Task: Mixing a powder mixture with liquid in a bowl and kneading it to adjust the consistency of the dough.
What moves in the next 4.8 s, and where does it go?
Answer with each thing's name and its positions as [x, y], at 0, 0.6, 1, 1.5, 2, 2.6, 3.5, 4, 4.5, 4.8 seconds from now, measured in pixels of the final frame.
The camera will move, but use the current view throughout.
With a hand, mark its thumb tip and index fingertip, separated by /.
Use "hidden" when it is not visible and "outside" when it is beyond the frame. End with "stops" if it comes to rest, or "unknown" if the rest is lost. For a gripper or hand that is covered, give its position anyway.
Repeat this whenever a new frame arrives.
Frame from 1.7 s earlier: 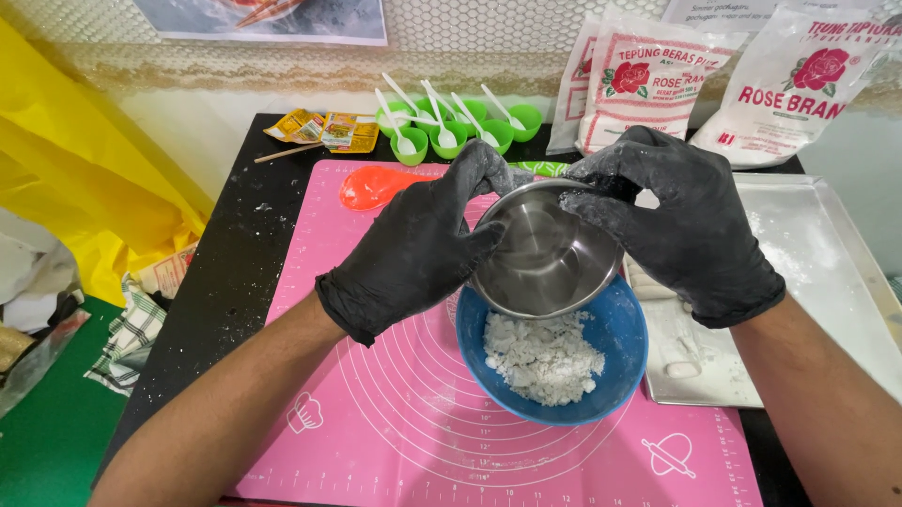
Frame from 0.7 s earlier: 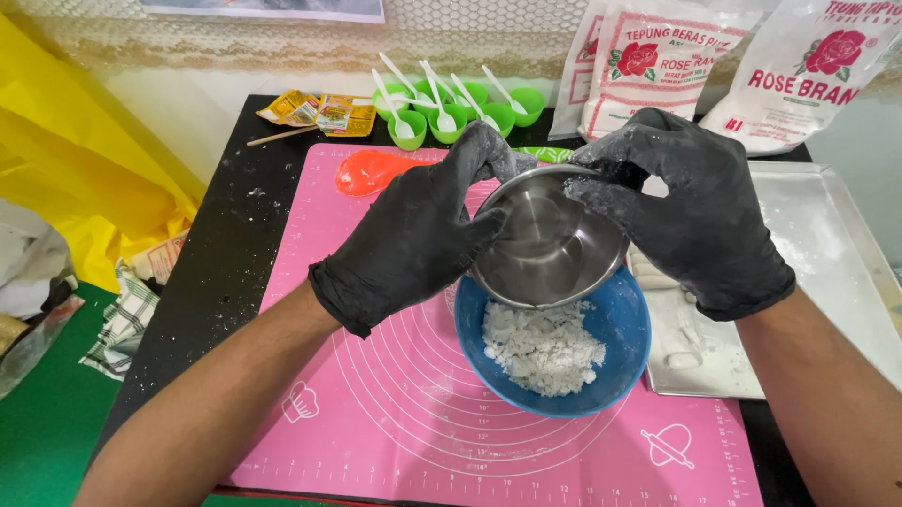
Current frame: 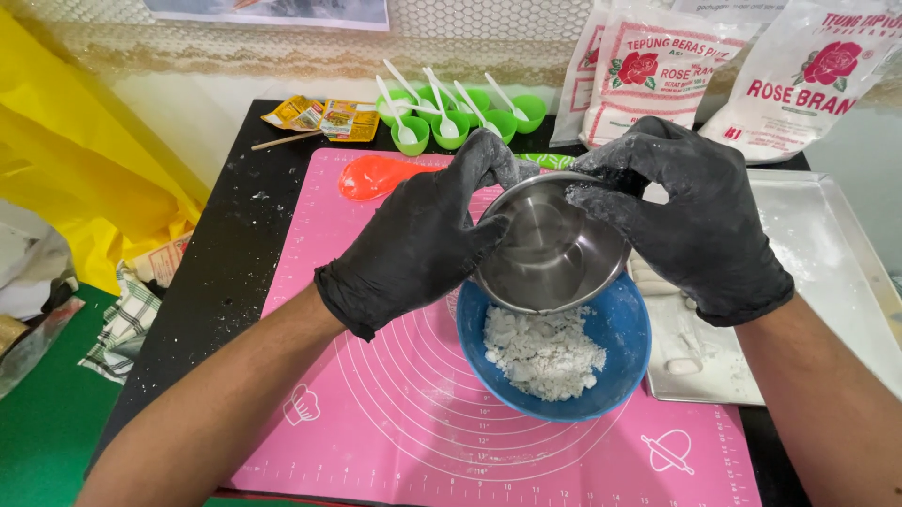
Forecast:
small stainless steel bowl: [548, 244] [550, 243] [544, 236] [310, 156] [246, 164] [252, 170] stops
left hand: [527, 210]/[504, 163] [523, 219]/[495, 138] [503, 208]/[488, 163] [292, 116]/[291, 98] [217, 151]/[215, 145] [175, 53]/[167, 78] [525, 256]/[520, 225] [512, 249]/[515, 241] [519, 252]/[513, 235] [518, 255]/[514, 233]
right hand: [568, 192]/[577, 164] [569, 192]/[579, 166] [610, 161]/[587, 156] [557, 207]/[543, 204] [531, 254]/[524, 242] [516, 271]/[504, 262] [511, 305]/[502, 293] [507, 354]/[493, 333] [530, 377]/[526, 354] [550, 385]/[533, 342]

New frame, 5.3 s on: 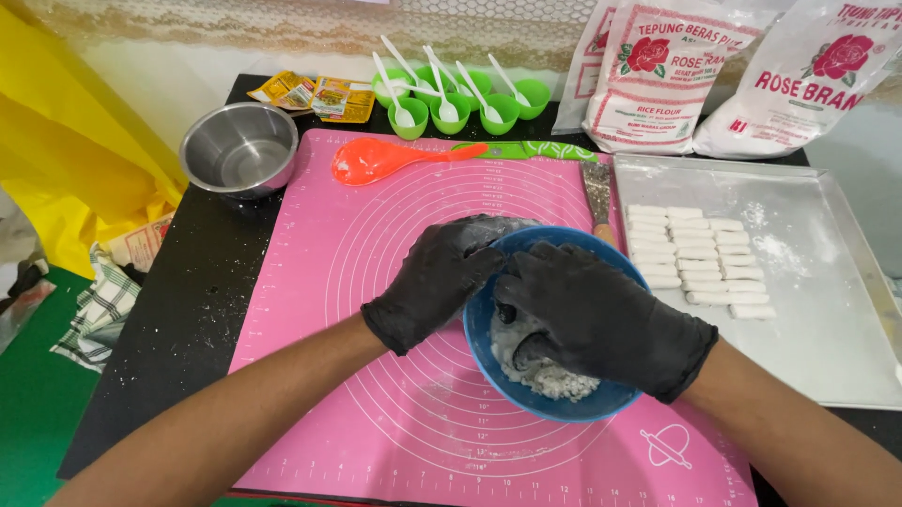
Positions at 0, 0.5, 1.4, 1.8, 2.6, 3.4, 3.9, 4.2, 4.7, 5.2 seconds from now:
white crumbly flour dough: [543, 359] [541, 354] [542, 347] [542, 346] [540, 361] [549, 354] [534, 356] [537, 349] [520, 355] [546, 379]
left hand: [519, 244]/[516, 234] [519, 242]/[518, 234] [522, 248]/[519, 228] [524, 245]/[518, 230] [524, 248]/[512, 251] [505, 264]/[529, 221] [504, 259]/[522, 226] [501, 259]/[518, 228] [503, 256]/[523, 241] [495, 261]/[510, 256]
right hand: [515, 356]/[508, 296] [526, 335]/[522, 276] [544, 284]/[558, 282] [532, 299]/[532, 281] [519, 362]/[495, 351] [578, 367]/[562, 315] [531, 355]/[518, 329] [544, 304]/[525, 278] [540, 369]/[499, 331] [607, 378]/[558, 359]

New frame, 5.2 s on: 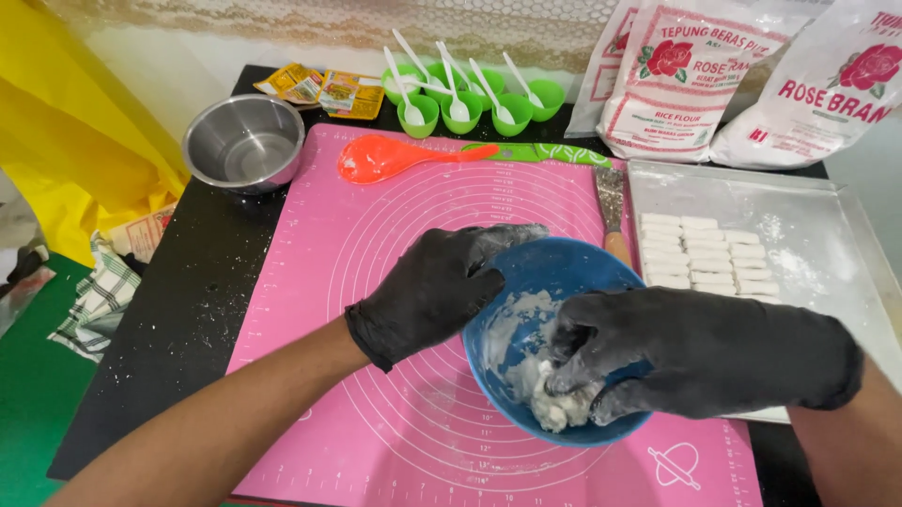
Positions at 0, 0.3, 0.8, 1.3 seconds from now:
white crumbly flour dough: [552, 392] [541, 386] [518, 365] [536, 359]
left hand: [504, 268]/[518, 263] [510, 262]/[519, 260] [503, 259]/[512, 261] [515, 292]/[524, 273]
right hand: [616, 393]/[567, 372] [573, 408]/[534, 347] [525, 382]/[509, 324] [534, 330]/[544, 277]

